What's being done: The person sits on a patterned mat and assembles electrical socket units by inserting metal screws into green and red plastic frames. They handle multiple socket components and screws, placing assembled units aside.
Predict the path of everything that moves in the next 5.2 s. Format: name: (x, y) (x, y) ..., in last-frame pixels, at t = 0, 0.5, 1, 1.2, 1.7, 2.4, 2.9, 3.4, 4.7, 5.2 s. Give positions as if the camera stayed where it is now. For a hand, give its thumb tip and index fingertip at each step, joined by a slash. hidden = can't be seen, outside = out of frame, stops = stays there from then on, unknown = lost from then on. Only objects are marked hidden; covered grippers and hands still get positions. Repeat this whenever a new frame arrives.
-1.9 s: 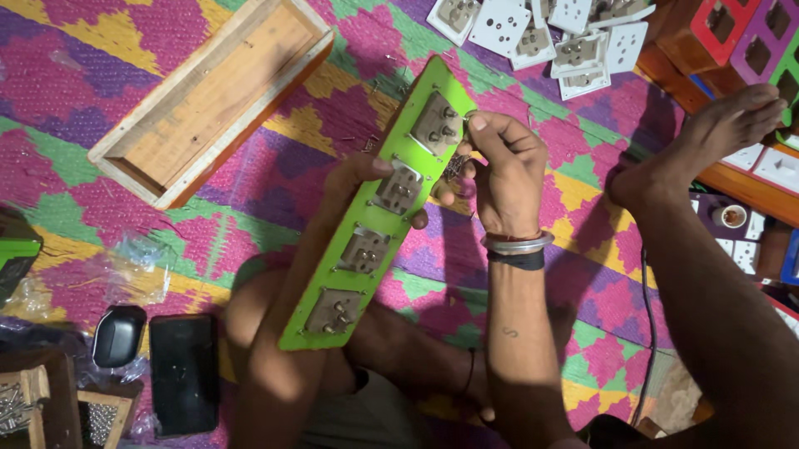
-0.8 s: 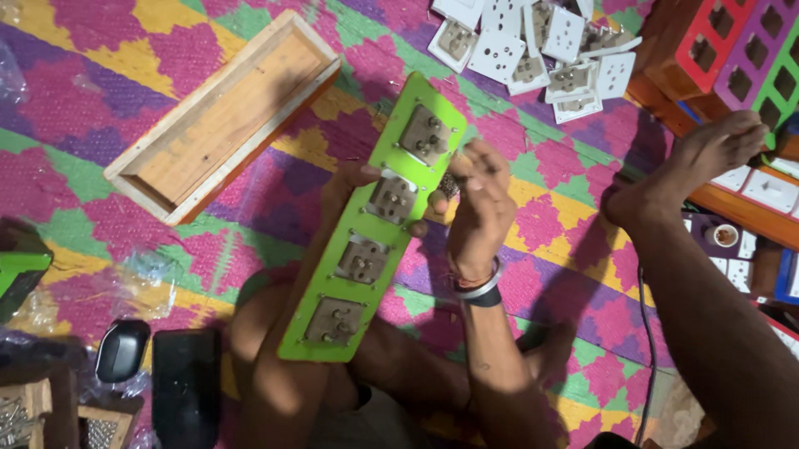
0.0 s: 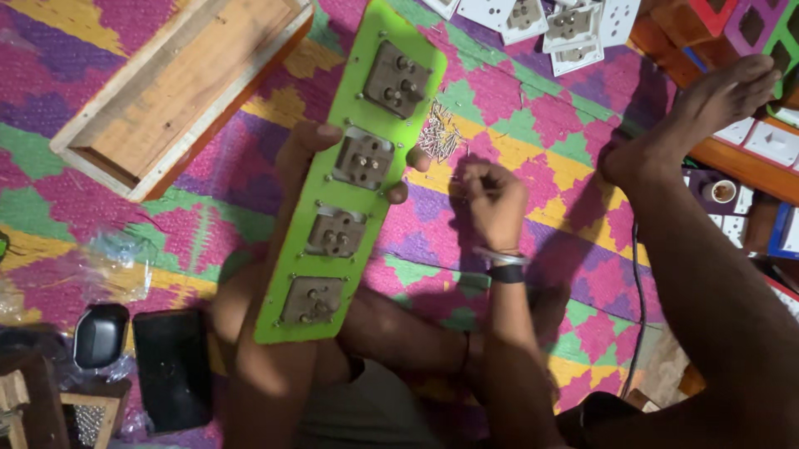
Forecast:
green faceplate with sockets and switches: (351, 185) (356, 192) (353, 192) (350, 193) (359, 197) (366, 215) (369, 216) (374, 222) (393, 190) (324, 148)
left hand: (339, 137)/(407, 122) (338, 137)/(407, 117) (341, 134)/(407, 121) (341, 135)/(408, 120) (358, 150)/(415, 122) (386, 167)/(431, 124) (391, 165)/(434, 128) (401, 161)/(440, 107) (386, 146)/(414, 91) (273, 105)/(339, 54)
right hand: (474, 161)/(473, 164) (457, 152)/(458, 142) (447, 142)/(454, 143) (442, 143)/(445, 141) (467, 137)/(466, 140) (458, 79)/(454, 77) (454, 80)/(457, 79) (467, 74)/(474, 83) (516, 45)/(502, 75) (426, 134)/(428, 129)

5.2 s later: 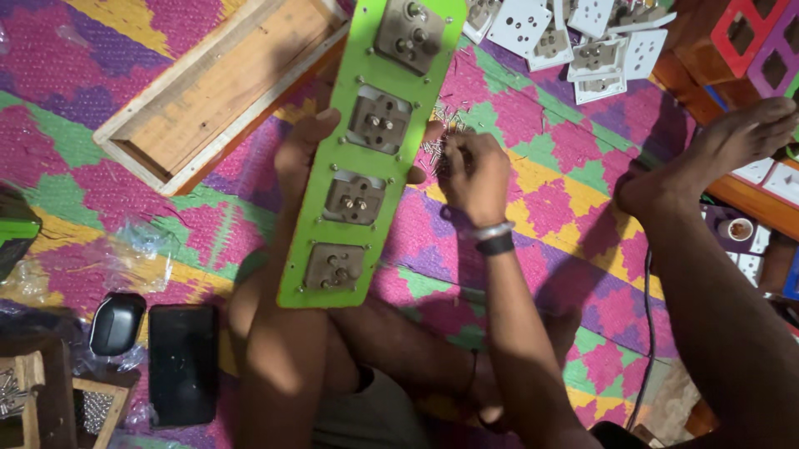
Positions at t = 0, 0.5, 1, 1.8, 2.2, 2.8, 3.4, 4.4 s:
green faceplate with sockets and switches: (367, 152) (381, 159) (388, 171) (390, 171) (389, 176) (362, 150) (367, 155) (402, 193)
left hand: (328, 109)/(388, 68) (358, 114)/(397, 74) (376, 137)/(395, 75) (373, 135)/(400, 84) (376, 135)/(409, 107) (332, 109)/(358, 56) (345, 116)/(365, 67) (409, 158)/(428, 100)
right hand: (450, 150)/(453, 145) (433, 144)/(437, 133) (471, 118)/(464, 115) (461, 154)/(460, 127) (464, 172)/(465, 125) (444, 162)/(447, 157) (437, 164)/(440, 156) (460, 113)/(463, 99)

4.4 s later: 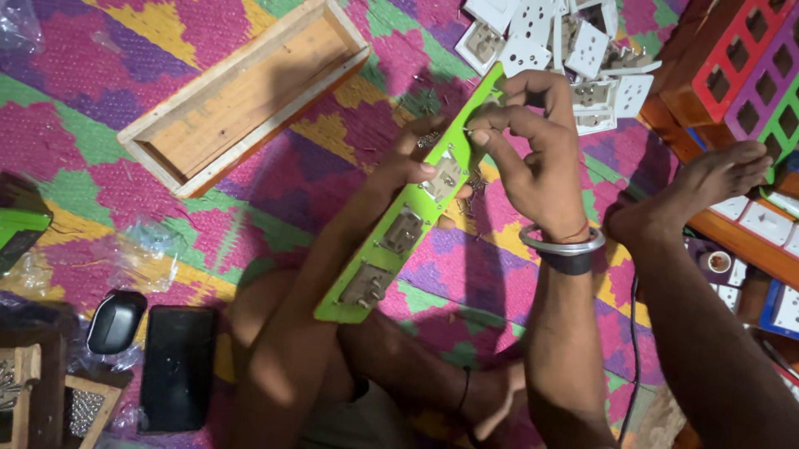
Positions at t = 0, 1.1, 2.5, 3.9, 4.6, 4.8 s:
green faceplate with sockets and switches: (417, 203) (425, 208) (433, 218) (477, 183) (240, 95) (216, 109)
long wooden box with orange sides: (245, 95) (245, 95) (245, 95) (245, 95) (256, 110) (226, 119)
left hand: (426, 171)/(445, 120) (435, 180)/(453, 127) (452, 189)/(465, 141) (468, 234)/(449, 152) (284, 130)/(219, 17) (263, 137)/(187, 34)
right hand: (476, 133)/(479, 121) (477, 140)/(484, 129) (491, 137)/(513, 135) (553, 193)/(581, 188) (663, 351)/(657, 306) (656, 361)/(642, 302)

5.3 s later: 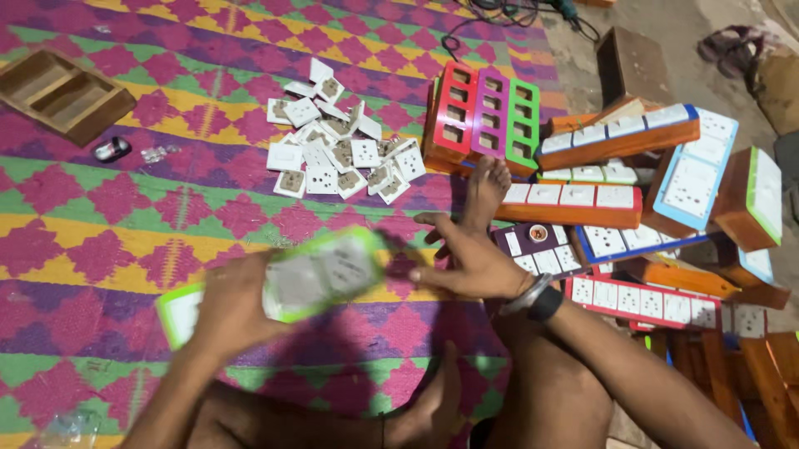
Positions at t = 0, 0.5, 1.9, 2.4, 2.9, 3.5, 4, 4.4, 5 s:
green faceplate with sockets and switches: (272, 288) (342, 321) (341, 49) stops
long wooden box with orange sides: (277, 303) (351, 333) (340, 61) stops
red four-slot faceplate: (456, 109) (456, 109) (456, 109) (437, 94) (446, 132) (376, 119) (286, 220) (307, 191) (345, 139)
long pale wooden box with orange sides: (437, 122) (437, 122) (437, 122) (421, 110) (442, 149) (391, 139) (271, 264) (222, 265) (154, 266)
left hand: (299, 318)/(278, 257) (344, 367)/(338, 281) unknown
right hand: (421, 280)/(423, 228) (425, 293)/(403, 271) (416, 61)/(428, 53) (389, 146)/(421, 124) (416, 193)/(449, 170) (402, 201)/(411, 187) (496, 150)/(480, 171) (449, 149)/(439, 165) (431, 222)/(432, 170)

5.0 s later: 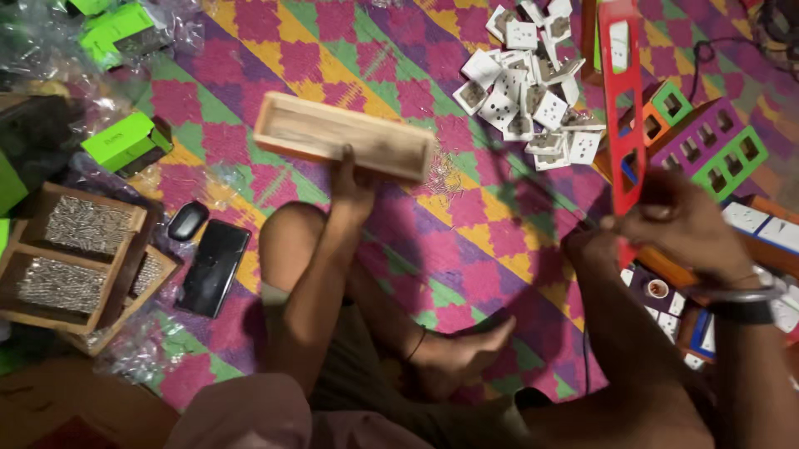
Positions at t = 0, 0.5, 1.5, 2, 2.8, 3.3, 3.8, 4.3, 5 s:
red four-slot faceplate: (622, 118) (507, 186) (396, 97) (461, 143) (395, 90) (398, 92) (394, 95) (398, 105) (387, 95)
long pale wooden box with orange sides: (346, 136) (310, 139) stops
white five-hole socket: hidden hidden (481, 129) (417, 155) (363, 126) (366, 121) (363, 124) (367, 131) (360, 125)
left hand: (343, 124)/(349, 114) (423, 113)/(460, 134) (335, 103)/(366, 95) (414, 144)/(429, 142) (355, 105)/(371, 97) (359, 102)/(364, 93) (353, 103)/(360, 96) (357, 116)/(357, 107) (352, 108)/(355, 97)
right hand: (609, 223)/(628, 181) (570, 243)/(575, 178) (486, 132)/(498, 126) (429, 152)/(439, 140) (539, 78)/(565, 63) (539, 73)/(552, 68) (545, 87)/(559, 86) (503, 38)/(534, 26) (547, 106)/(562, 108)

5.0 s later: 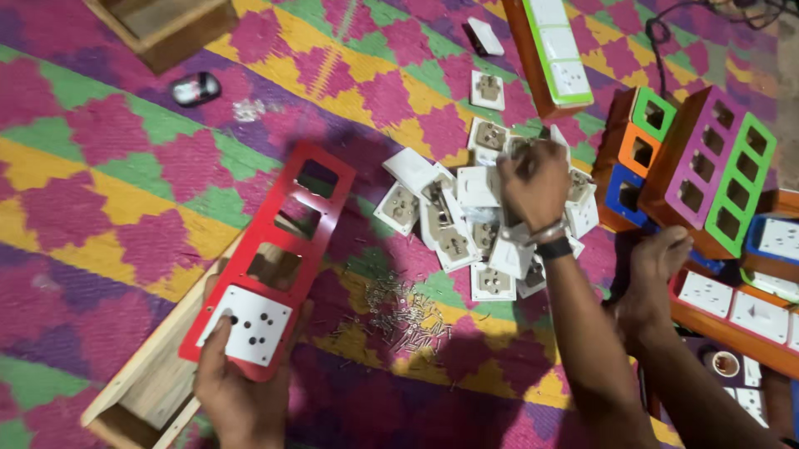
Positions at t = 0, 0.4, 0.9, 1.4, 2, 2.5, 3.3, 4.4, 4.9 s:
red four-slot faceplate: (271, 259) (276, 264) (288, 245) (327, 294) (328, 295) (321, 306) (340, 313) (392, 319) (375, 319)
white five-hole socket: (246, 326) (247, 331) (260, 310) (286, 355) (275, 353) (283, 353) (308, 352) (348, 360) (325, 367)
white square switch module: (484, 36) (470, 38) (485, 129) (557, 231) (508, 298) (507, 322) (507, 322) hidden hidden
left hand: (219, 319)/(222, 272) (220, 317)/(215, 282) (234, 307)/(239, 258) (257, 339)/(290, 294) (222, 352)/(255, 303) (238, 353)/(271, 308) (269, 351)/(296, 310) (325, 356)/(353, 310) (330, 365)/(313, 325)
right hand: (498, 153)/(518, 150) (463, 39)/(484, 9) (484, 134)/(489, 113) (580, 233)/(579, 220) (489, 313)/(514, 297) (431, 360)/(428, 346) (438, 386)/(438, 373) (705, 278)/(692, 299) (672, 284)/(669, 296)

